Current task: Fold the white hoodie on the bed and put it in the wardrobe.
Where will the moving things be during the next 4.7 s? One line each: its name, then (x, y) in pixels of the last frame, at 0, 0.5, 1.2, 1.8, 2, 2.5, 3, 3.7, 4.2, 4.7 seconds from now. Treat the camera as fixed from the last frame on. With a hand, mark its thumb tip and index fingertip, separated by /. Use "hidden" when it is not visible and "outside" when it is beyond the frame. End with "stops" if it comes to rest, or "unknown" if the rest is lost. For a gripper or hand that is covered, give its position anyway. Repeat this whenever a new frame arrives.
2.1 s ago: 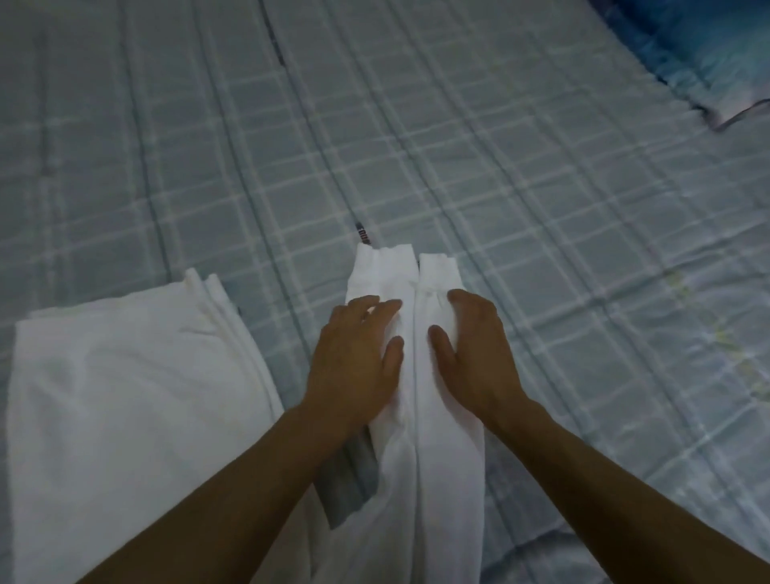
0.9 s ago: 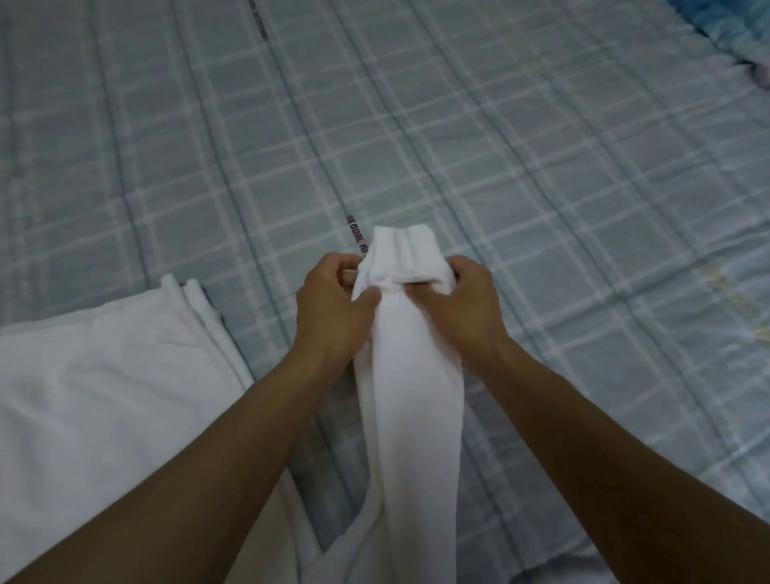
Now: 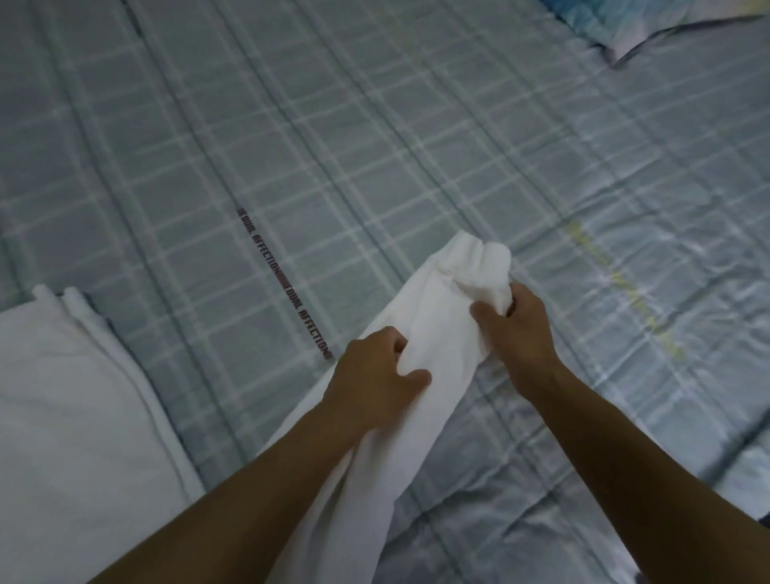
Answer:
white hoodie: (319, 530) (251, 572) outside outside outside (294, 546) (349, 468) (370, 506) (385, 531) (389, 566)
left hand: (429, 369)/(410, 355) (378, 489)/(369, 483) (325, 492)/(344, 503) (308, 458)/(306, 430) (315, 444)/(312, 413) (395, 358)/(387, 328) (460, 285)/(450, 294) (494, 345)/(486, 352) (492, 371)/(492, 330) (586, 259)/(569, 260)
right hand: (477, 305)/(484, 294) (489, 289)/(495, 291) (390, 458)/(374, 461) (464, 480)/(452, 418) (440, 441)/(449, 411) (455, 352)/(452, 350) (504, 298)/(528, 281) (611, 269)/(623, 269) (547, 334)/(564, 353) (509, 268)/(523, 241)

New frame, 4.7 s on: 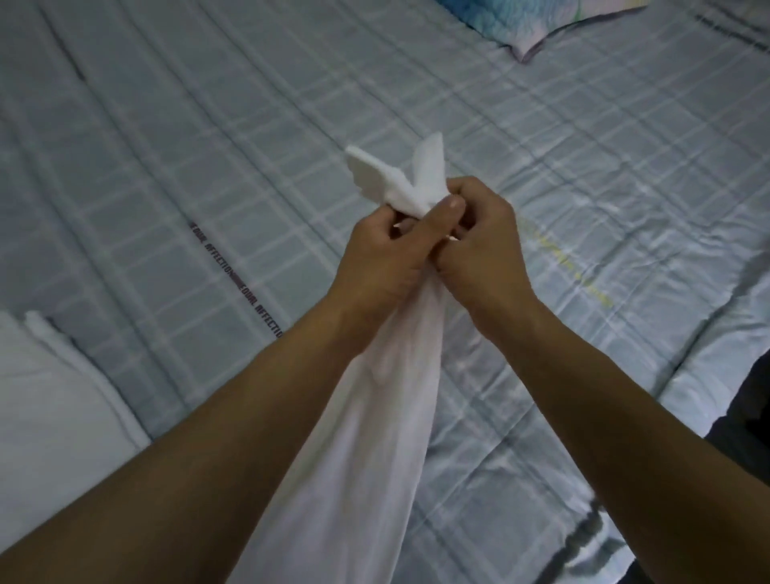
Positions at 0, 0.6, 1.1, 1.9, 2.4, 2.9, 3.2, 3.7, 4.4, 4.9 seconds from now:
white hoodie: (331, 494) outside outside outside outside outside outside outside outside outside
left hand: (458, 203)/(456, 211) outside outside (52, 559)/(38, 495) outside outside outside outside outside outside
right hand: (411, 227)/(419, 202) outside outside outside/(109, 533) outside outside outside outside outside outside

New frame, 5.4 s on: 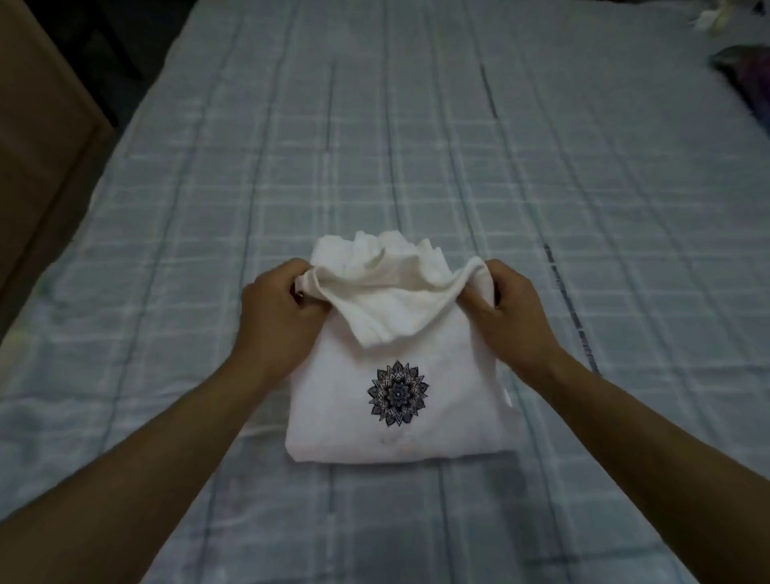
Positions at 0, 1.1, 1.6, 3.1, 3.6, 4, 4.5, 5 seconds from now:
white hoodie: (397, 355) (386, 327) (382, 325) (392, 324) (386, 316) (385, 316) (386, 303) (357, 233)
left hand: (328, 295)/(321, 298) (372, 311)/(367, 270) (378, 348)/(373, 299) (361, 307)/(360, 304) (362, 307)/(354, 275) (362, 334)/(376, 309) (347, 342)/(378, 297) (217, 322)/(316, 223)
right hand: (454, 282)/(461, 291) (402, 325)/(409, 283) (405, 353)/(406, 309) (433, 295)/(431, 293) (398, 308)/(409, 269) (409, 345)/(407, 300) (432, 341)/(410, 285) (481, 316)/(416, 202)

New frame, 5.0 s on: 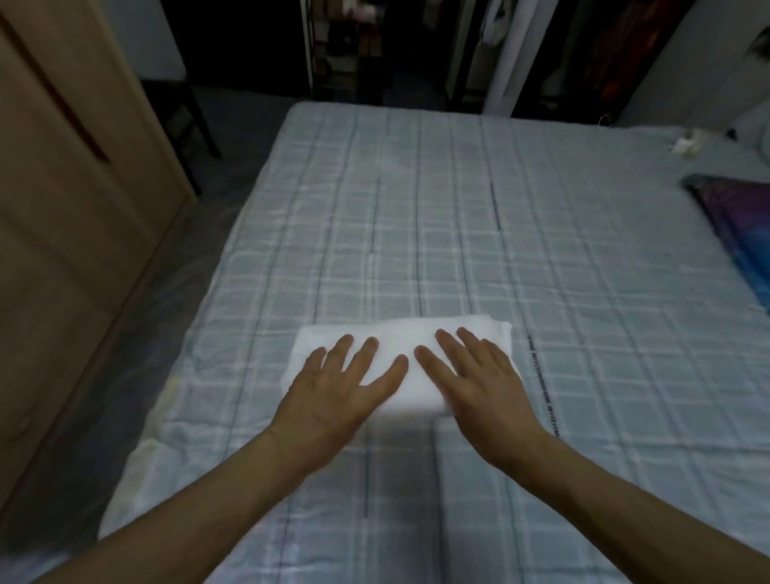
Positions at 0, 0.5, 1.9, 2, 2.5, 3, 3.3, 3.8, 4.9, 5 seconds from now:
white hoodie: (401, 365) outside hidden hidden hidden hidden hidden hidden hidden hidden
left hand: (335, 404)/(384, 363) outside unknown
right hand: (459, 408)/(429, 352) outside unknown

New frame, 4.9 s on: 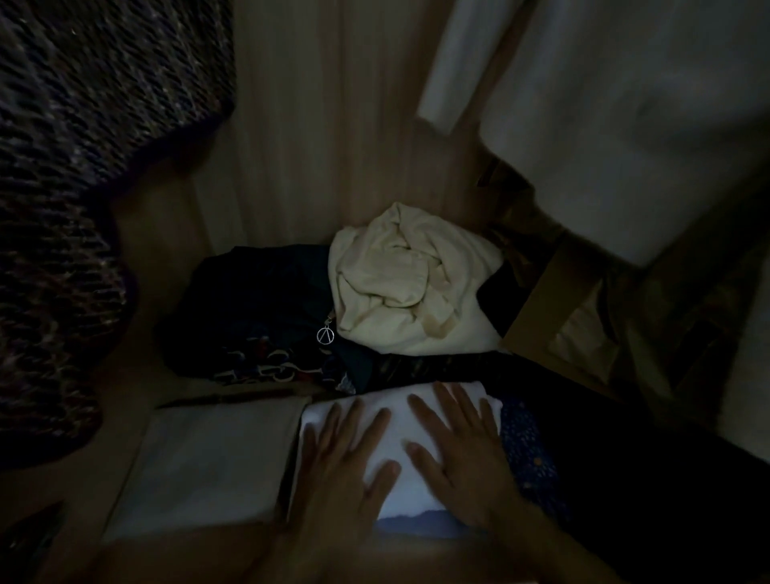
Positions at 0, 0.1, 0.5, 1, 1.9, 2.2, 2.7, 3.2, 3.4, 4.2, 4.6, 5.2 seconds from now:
white hoodie: (401, 448) (400, 445) (400, 440) (390, 461) stops
left hand: (393, 463)/(386, 410) (393, 461)/(386, 411) (388, 448)/(375, 400) (394, 555)/(380, 474) unknown
right hand: (412, 443)/(417, 394) (413, 440)/(416, 395) (415, 438)/(422, 393) (454, 551)/(459, 474) unknown

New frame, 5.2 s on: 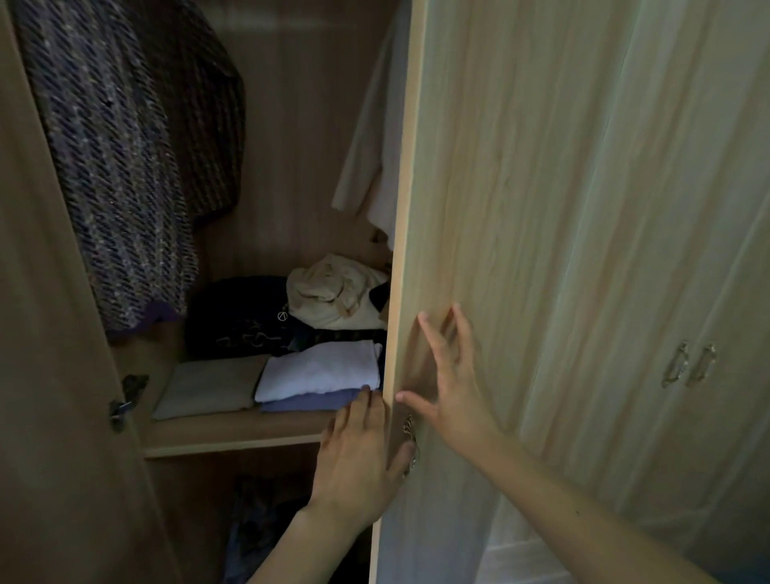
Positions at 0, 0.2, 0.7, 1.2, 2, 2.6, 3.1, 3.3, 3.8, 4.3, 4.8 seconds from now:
wooden wardrobe door: (493, 271) (481, 256) (475, 254) (471, 253) (462, 322) stops
wooden wardrobe door: (54, 373) (54, 373) (54, 373) (54, 373) (54, 373) (54, 373) (54, 373) outside outside (73, 297) (181, 240)
left hand: (412, 437)/(382, 381) (395, 415)/(367, 365) (376, 368)/(350, 335) (371, 357)/(352, 332) (302, 390)/(283, 330) outside outside outside outside outside (219, 434)/(260, 339)
right hand: (394, 395)/(424, 312) (386, 382)/(409, 305) (388, 377)/(396, 305) (386, 354)/(392, 298) (330, 376)/(350, 320) (111, 573)/(143, 445) outside outside outside (121, 558)/(169, 450) (262, 434)/(284, 356)

